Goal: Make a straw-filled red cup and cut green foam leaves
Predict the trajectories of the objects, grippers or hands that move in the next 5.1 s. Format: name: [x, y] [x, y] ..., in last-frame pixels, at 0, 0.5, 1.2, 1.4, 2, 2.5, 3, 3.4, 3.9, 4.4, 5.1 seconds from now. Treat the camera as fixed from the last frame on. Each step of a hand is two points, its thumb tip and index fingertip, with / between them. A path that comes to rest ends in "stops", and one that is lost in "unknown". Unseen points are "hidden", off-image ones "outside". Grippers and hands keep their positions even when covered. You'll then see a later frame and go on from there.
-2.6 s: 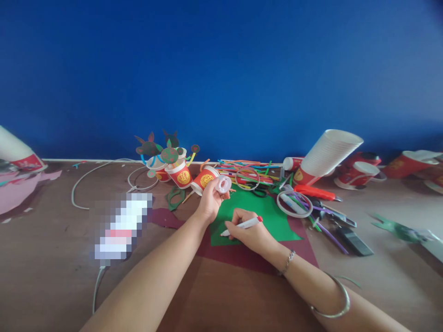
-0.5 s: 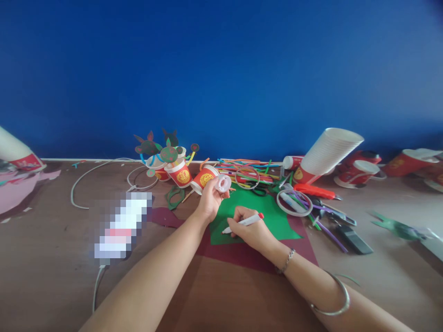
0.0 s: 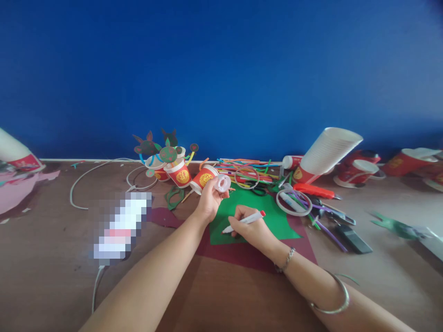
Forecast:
white marker with red end: [244, 222] [242, 224] [243, 224] [243, 224] [242, 224] [242, 224] [249, 216] [258, 207] [255, 207] [246, 220] [245, 220]
right hand: [229, 220]/[236, 225] [228, 223]/[236, 228] [229, 222]/[237, 228] [230, 221]/[237, 226] [228, 222]/[237, 228] [228, 222]/[237, 228] [234, 209]/[243, 218] [246, 197]/[254, 208] [244, 197]/[249, 209] [232, 217]/[240, 223] [232, 219]/[239, 224]

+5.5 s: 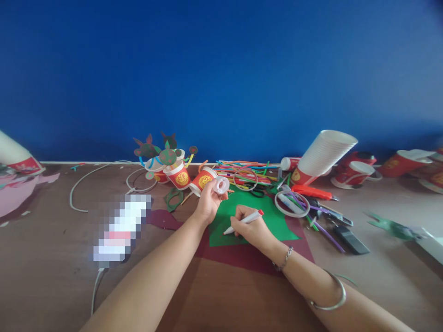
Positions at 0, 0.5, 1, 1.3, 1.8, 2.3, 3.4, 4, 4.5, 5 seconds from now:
white tape roll: [221, 185] [221, 185] [221, 186] [222, 186] [222, 185] [223, 185] [206, 210] [201, 210] [197, 209] [197, 209]
white marker with red end: [244, 222] [244, 222] [243, 222] [247, 217] [252, 210] [253, 211] [271, 205] [273, 205] [252, 183] [241, 179]
left hand: [217, 179]/[223, 181] [216, 179]/[223, 181] [217, 179]/[223, 181] [217, 179]/[223, 182] [217, 179]/[223, 182] [218, 180]/[223, 182] [208, 214]/[206, 198] [216, 212]/[219, 210] [232, 218]/[240, 215] [230, 212]/[238, 210]
right hand: [231, 220]/[238, 225] [231, 221]/[238, 226] [231, 221]/[237, 226] [234, 213]/[242, 219] [240, 199]/[248, 212] [242, 200]/[251, 213] [267, 193]/[266, 209] [271, 192]/[267, 206] [250, 186]/[243, 177] [245, 182]/[235, 172]

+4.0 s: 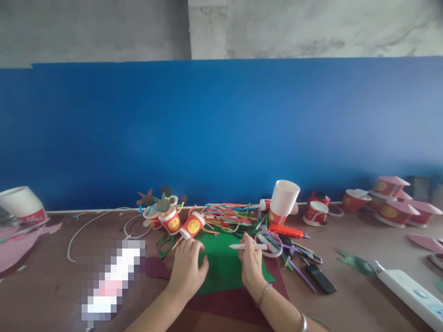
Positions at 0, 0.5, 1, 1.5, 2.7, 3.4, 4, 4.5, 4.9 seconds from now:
white marker with red end: [249, 246] [231, 224] [220, 221] [213, 241] [223, 239] [217, 246] [222, 246] [228, 244] [232, 244]
left hand: [202, 256]/[204, 253] [217, 262]/[224, 258] [214, 255]/[222, 253] [217, 242]/[215, 256] [206, 237]/[212, 253] [216, 244]/[217, 256] [205, 235]/[212, 250] [215, 245]/[213, 263] [219, 251]/[217, 266]
right hand: [246, 234]/[245, 247] [232, 228]/[226, 220] [229, 225]/[220, 215] [223, 253]/[214, 245] [228, 237]/[228, 242] [223, 248]/[214, 244] [229, 240]/[228, 249] [232, 239]/[232, 258] [230, 240]/[239, 256]

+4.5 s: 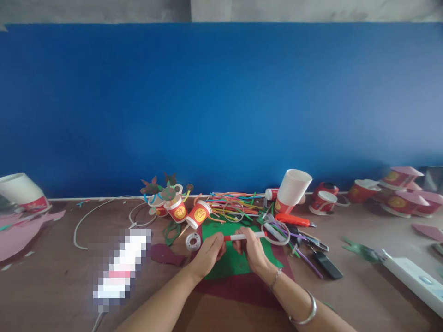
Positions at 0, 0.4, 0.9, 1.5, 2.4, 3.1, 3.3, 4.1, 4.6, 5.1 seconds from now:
white marker with red end: [246, 236] [248, 236] [225, 221] [227, 228] stops
red marker cap: [226, 238] [230, 240] [216, 227] [212, 226] stops
black-handled scissors: [250, 221] [250, 221] [250, 221] [250, 221] [244, 213] [248, 218] [247, 228] [283, 290] [283, 299] [272, 288]
left hand: [224, 233]/[222, 251] [227, 239]/[225, 253] [218, 231]/[217, 219] [230, 247]/[235, 239] [231, 249]/[232, 236] [235, 252]/[240, 249] [233, 245]/[234, 233] [244, 276]/[241, 265] [244, 277]/[241, 266] [242, 270]/[240, 270]
right hand: [240, 227]/[241, 246] [238, 228]/[247, 244] [241, 219]/[238, 229] [249, 219]/[244, 221] [244, 203]/[249, 203] [255, 217]/[252, 221] [256, 227]/[251, 232] [280, 290]/[273, 293] [277, 286]/[270, 302] [263, 272]/[260, 286]

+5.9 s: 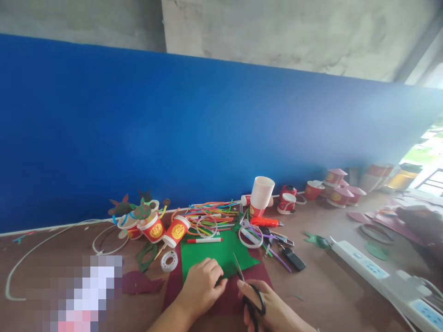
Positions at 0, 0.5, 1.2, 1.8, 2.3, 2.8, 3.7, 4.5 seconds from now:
black-handled scissors: [247, 290] [251, 291] [254, 282] [250, 262] [248, 260] [246, 258] [238, 254] [237, 251]
green foam sheet: [219, 256] [219, 256] [213, 261] [211, 259] [209, 259] stops
left hand: [222, 279]/[222, 279] [221, 278]/[221, 279] [235, 279]/[242, 303] [221, 271]/[229, 277] [220, 272]/[229, 279] [222, 269]/[229, 281] [222, 262]/[227, 280] [211, 265]/[220, 281]
right hand: [238, 278]/[238, 294] [239, 280]/[241, 294] [243, 278]/[250, 296] [245, 264]/[250, 278] unknown

